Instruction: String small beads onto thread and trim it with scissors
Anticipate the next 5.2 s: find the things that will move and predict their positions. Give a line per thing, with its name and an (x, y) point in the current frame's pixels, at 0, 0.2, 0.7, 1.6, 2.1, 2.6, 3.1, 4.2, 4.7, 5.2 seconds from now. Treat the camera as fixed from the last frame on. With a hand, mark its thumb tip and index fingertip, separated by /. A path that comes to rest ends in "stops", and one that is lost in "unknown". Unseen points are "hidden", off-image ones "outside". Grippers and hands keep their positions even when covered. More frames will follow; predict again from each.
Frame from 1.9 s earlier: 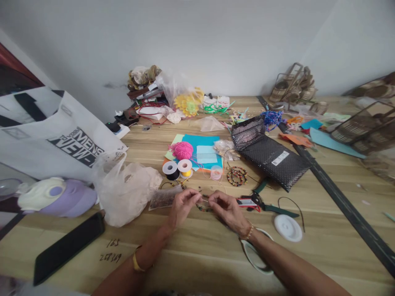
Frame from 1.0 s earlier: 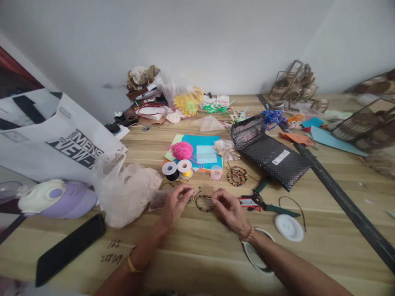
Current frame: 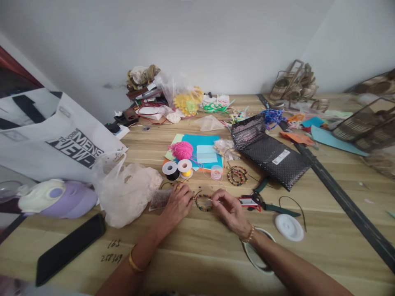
left hand: (193, 198)/(195, 200) (193, 196)/(195, 200) (202, 200)/(202, 198) (204, 204)/(202, 202) (205, 205)/(202, 203) (205, 207)/(203, 204) (206, 209)/(204, 208) (203, 201)/(202, 205) (203, 202)/(205, 204) (204, 200)/(205, 202)
right hand: (214, 202)/(214, 206) (214, 202)/(213, 206) (213, 201)/(214, 206) (211, 206)/(211, 211) (210, 208)/(211, 212) (210, 207)/(211, 211) (210, 208)/(210, 212) (213, 203)/(211, 202) stops

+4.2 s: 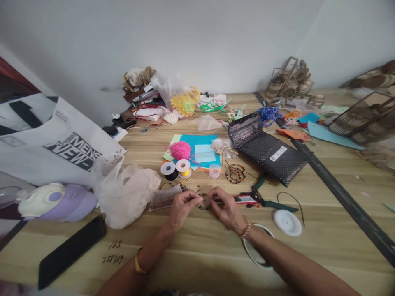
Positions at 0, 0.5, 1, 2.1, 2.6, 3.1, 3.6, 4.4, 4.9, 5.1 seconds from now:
left hand: (201, 200)/(200, 204) (202, 201)/(204, 203) (203, 199)/(204, 201) (203, 199)/(206, 202) (202, 200)/(204, 198) (203, 198)/(203, 197) (203, 200)/(204, 199) (192, 191)/(195, 191) (195, 200)/(197, 201) (195, 199)/(197, 201)

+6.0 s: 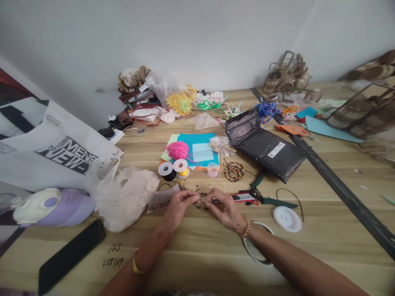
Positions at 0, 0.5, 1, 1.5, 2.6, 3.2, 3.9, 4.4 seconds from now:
left hand: (199, 198)/(199, 199) (200, 199)/(200, 200) (201, 200)/(201, 200) (201, 200)/(201, 200) (202, 200)/(202, 202) (204, 203)/(203, 208) stops
right hand: (207, 203)/(207, 206) (206, 204)/(206, 207) (206, 203)/(206, 207) (206, 205)/(205, 208) (205, 204)/(204, 207) (204, 207)/(202, 198) (205, 204)/(205, 201) (205, 207)/(203, 206)

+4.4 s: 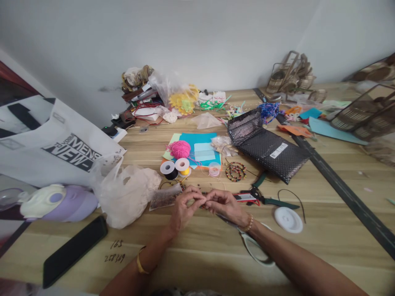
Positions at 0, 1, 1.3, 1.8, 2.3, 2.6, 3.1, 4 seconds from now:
left hand: (205, 201)/(206, 204) (202, 205)/(207, 202) (194, 195)/(202, 193) (201, 207)/(201, 209) (203, 203)/(203, 208) (204, 201)/(204, 206) (204, 198)/(203, 199) (203, 200)/(203, 199)
right hand: (206, 205)/(205, 205) (216, 188)/(217, 191) (216, 188)/(217, 191) (217, 188)/(217, 191) (216, 188)/(216, 191) (214, 190)/(215, 192) (208, 201)/(207, 206) (207, 201)/(207, 206)

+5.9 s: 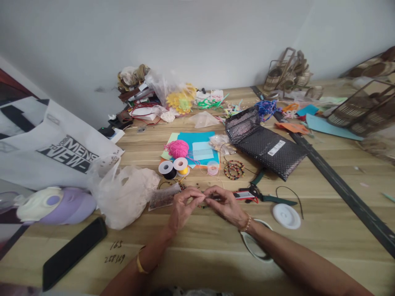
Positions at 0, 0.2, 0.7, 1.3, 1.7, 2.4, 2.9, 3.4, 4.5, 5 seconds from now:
left hand: (205, 199)/(205, 201) (205, 197)/(205, 200) (210, 207)/(210, 207) (198, 204)/(202, 207) (197, 207)/(200, 210) (198, 209)/(202, 213) (203, 223)/(215, 214) (203, 224)/(214, 215) (203, 224)/(213, 213) (197, 210)/(202, 210)
right hand: (205, 200)/(205, 198) (206, 198)/(207, 200) (212, 189)/(215, 193) (218, 197)/(217, 201) (218, 199)/(221, 202) (219, 206)/(219, 210) stops

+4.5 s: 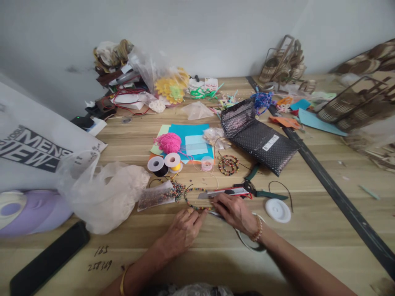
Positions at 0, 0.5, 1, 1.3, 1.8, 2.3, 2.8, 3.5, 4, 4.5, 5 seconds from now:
left hand: (197, 223)/(207, 211) (190, 209)/(196, 208) (188, 209)/(192, 207) (189, 209)/(190, 206) (190, 209)/(191, 208) (188, 207)/(193, 207) (190, 208)/(192, 209) (183, 210)/(191, 207) (183, 213)/(192, 207) (181, 209)/(188, 205) (181, 209)/(188, 205)

